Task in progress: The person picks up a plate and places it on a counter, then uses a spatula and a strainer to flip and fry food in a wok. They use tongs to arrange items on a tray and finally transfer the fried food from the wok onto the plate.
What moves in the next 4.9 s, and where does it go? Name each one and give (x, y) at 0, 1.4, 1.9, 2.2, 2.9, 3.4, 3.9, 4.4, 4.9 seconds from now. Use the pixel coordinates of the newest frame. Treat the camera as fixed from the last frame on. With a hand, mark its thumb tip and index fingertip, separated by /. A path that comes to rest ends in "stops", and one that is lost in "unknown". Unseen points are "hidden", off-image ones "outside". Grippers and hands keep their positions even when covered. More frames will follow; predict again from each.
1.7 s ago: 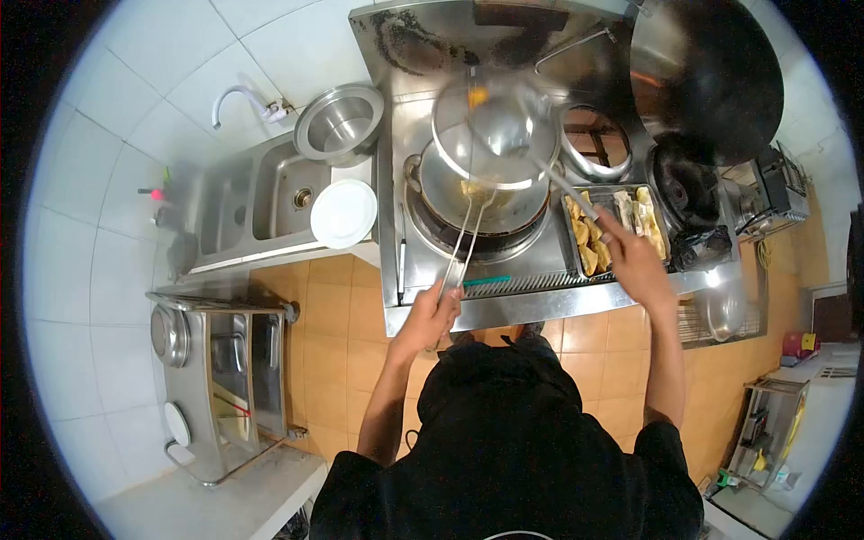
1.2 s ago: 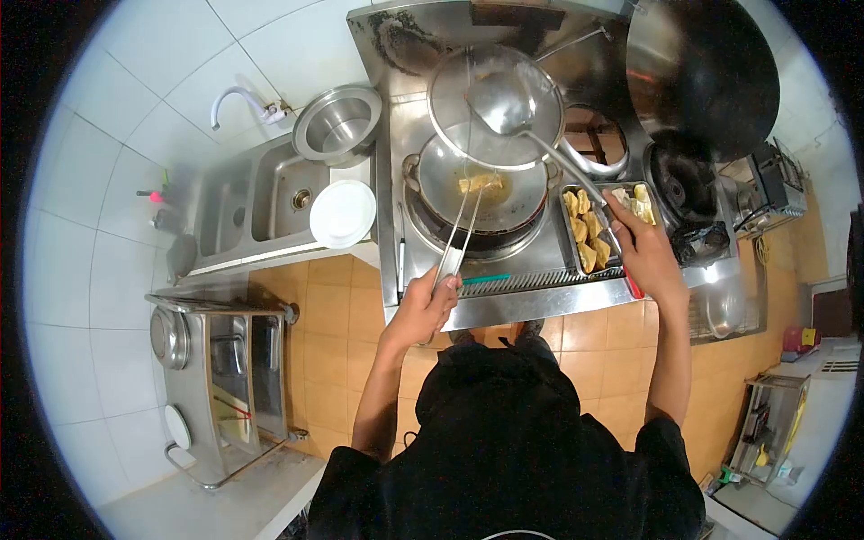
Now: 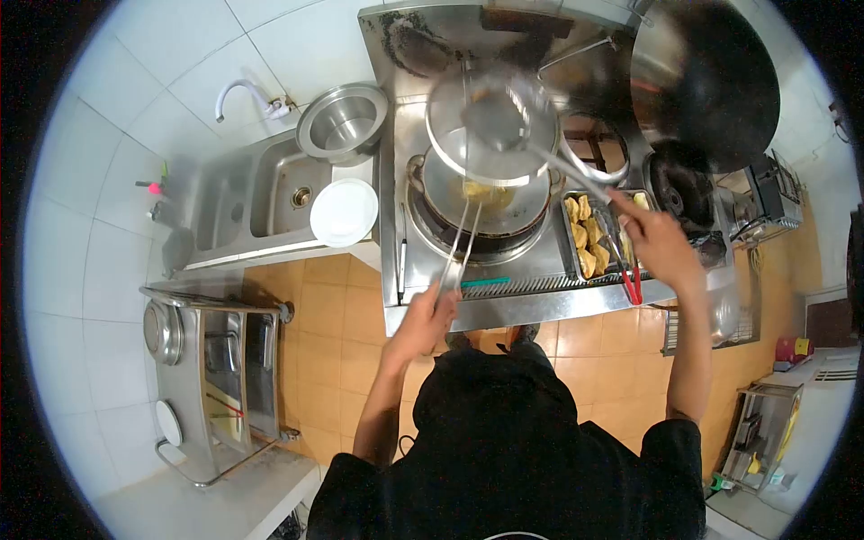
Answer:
wire mesh strainer: (490, 127) (495, 189) (447, 144) (346, 182) (293, 224) (288, 214) (282, 213) (281, 209) (279, 205)
long metal spatula: (543, 154) (535, 213) (501, 154) (412, 147) (347, 214) (356, 213) (355, 214) (358, 222) (356, 225)
golden fried spring roll: hidden hidden (439, 152) (355, 176) (322, 212) (331, 202) (327, 203) (329, 215) (328, 217)
left hand: (452, 289)/(455, 292) (471, 306)/(474, 315) (440, 280)/(447, 287) (352, 308)/(361, 316) (288, 312)/(291, 317) (273, 295)/(276, 300) stops
right hand: (626, 219)/(613, 190) (596, 246)/(584, 230) (574, 202)/(561, 178) (491, 193)/(479, 167) (387, 222)/(375, 210) (391, 217)/(381, 207) (389, 214)/(390, 212) (388, 222)/(395, 219) (388, 228)/(388, 221)

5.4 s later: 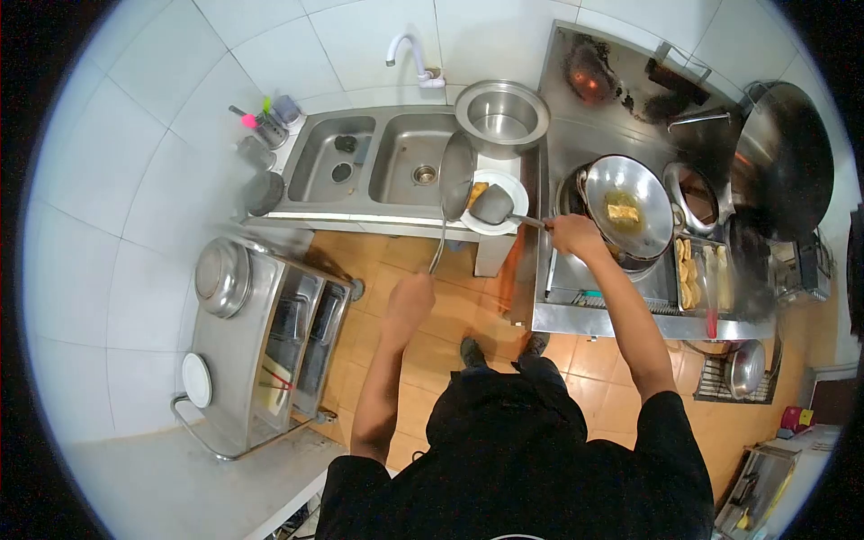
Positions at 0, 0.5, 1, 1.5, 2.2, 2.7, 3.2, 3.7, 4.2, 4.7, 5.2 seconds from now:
wire mesh strainer: (456, 178) (448, 186) (501, 172) (632, 181) (643, 194) (642, 176) (630, 166) (624, 170) (633, 166) (631, 164) (629, 174)
long metal spatula: (524, 220) (536, 223) (616, 254) (703, 221) (675, 219) (689, 204) (666, 212) (662, 236) (671, 243) (674, 232) (672, 222)
light golden spring roll: (622, 213) (622, 213) (622, 213) (622, 213) (621, 211) (641, 214) (634, 218) (636, 228) (646, 228) (654, 225) (660, 219)
left hand: (429, 277)/(422, 283) (433, 298)/(426, 301) (467, 315)/(464, 322) (608, 288)/(598, 290) (630, 290)/(620, 292) (616, 277)/(604, 280) (601, 273)/(591, 276) (595, 271)/(585, 275) (602, 270)/(598, 272) (609, 267)/(603, 270) (608, 276)/(601, 279)
right hand: (558, 232)/(550, 226) (575, 246)/(567, 235) (647, 316)/(646, 295) (732, 216)/(732, 216) (706, 213)/(697, 212) (721, 209)/(712, 201) (697, 231)/(689, 220) (692, 258)/(687, 250) (705, 268)/(697, 256) (706, 260)/(698, 247) (694, 285)/(694, 259)

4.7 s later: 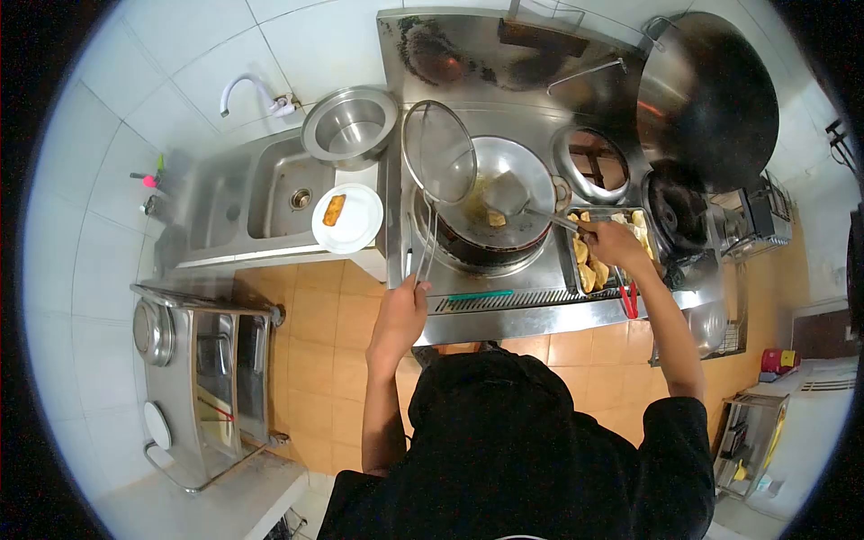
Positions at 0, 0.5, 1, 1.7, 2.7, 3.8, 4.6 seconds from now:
wire mesh strainer: (439, 154) (440, 166) (430, 166) (421, 170) (442, 172) (484, 193) (477, 206)
long metal spatula: (541, 213) (539, 202) (533, 211) (524, 210) (539, 222) (605, 233) (592, 240)
left hand: (421, 282)/(422, 284) (424, 292)/(424, 293) (419, 292)/(419, 296) (411, 300)/(412, 303) (411, 300)/(416, 304) (444, 330)/(435, 308) (425, 327)/(419, 303)
right hand: (590, 239)/(580, 225) (580, 270)/(575, 241) (571, 275)/(565, 248) (560, 273)/(555, 245) (541, 301)/(551, 284) (594, 308)/(597, 291) (605, 307)/(609, 287)

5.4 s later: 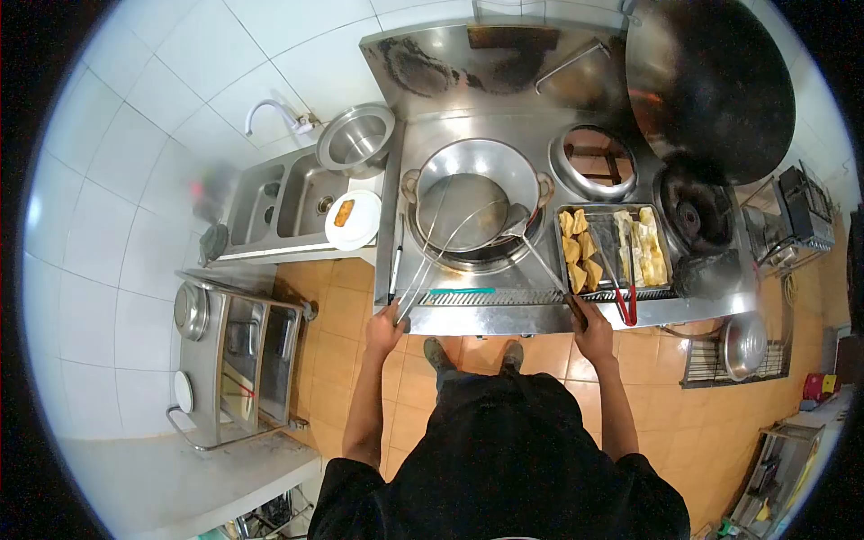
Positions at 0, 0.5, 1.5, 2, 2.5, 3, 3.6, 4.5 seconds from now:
left hand: (403, 318)/(397, 295) (398, 319)/(388, 301) (381, 318)/(377, 303) (386, 316)/(380, 302) (400, 311)/(384, 296) unknown
right hand: (577, 317)/(578, 293) (583, 317)/(584, 296) (580, 307)/(583, 293) (575, 312)/(581, 296) (575, 314)/(582, 297) (575, 318)/(583, 299) (578, 325)/(589, 309) (633, 294)/(648, 269)

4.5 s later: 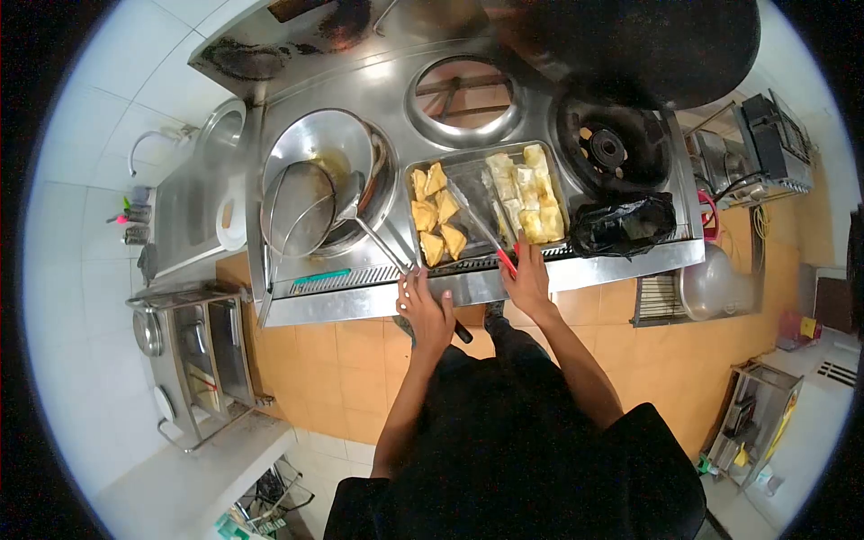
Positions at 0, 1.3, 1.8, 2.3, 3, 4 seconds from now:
red-handled metal tongs: (493, 236) (458, 251) (467, 255) stops
left hand: (444, 288)/(420, 267) (472, 278)/(448, 255) (492, 173)/(479, 157) (497, 173)/(487, 157) stops
right hand: (505, 261)/(523, 230) (517, 162)/(514, 148) stops

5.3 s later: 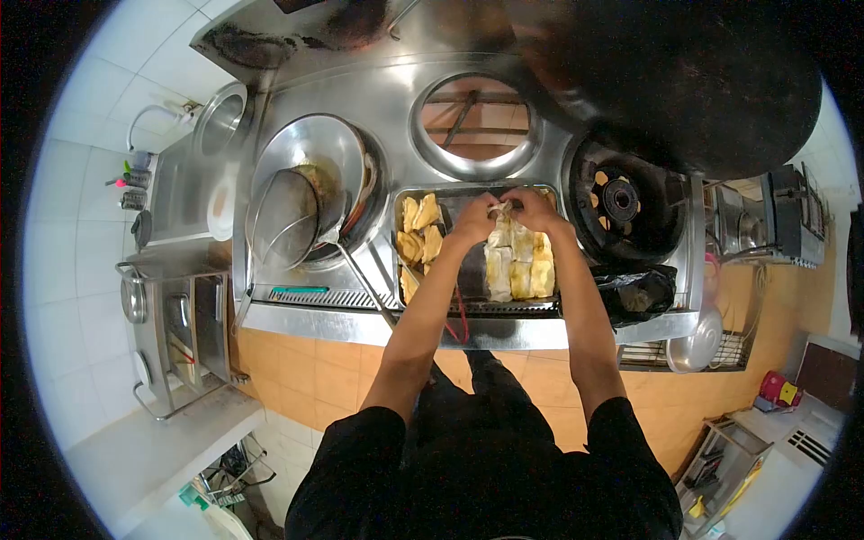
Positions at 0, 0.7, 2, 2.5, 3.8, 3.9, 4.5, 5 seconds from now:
left hand: (495, 210)/(495, 199) (491, 210)/(487, 202) (492, 219)/(488, 194) (489, 218)/(484, 193) (503, 229)/(488, 230) (499, 223)/(485, 227) stops
right hand: (505, 210)/(500, 195) (503, 220)/(500, 202) (500, 216)/(506, 206) (501, 214)/(504, 202) (521, 243)/(520, 231) (519, 245)/(519, 232) (524, 250)/(523, 239) (525, 253)/(523, 240)

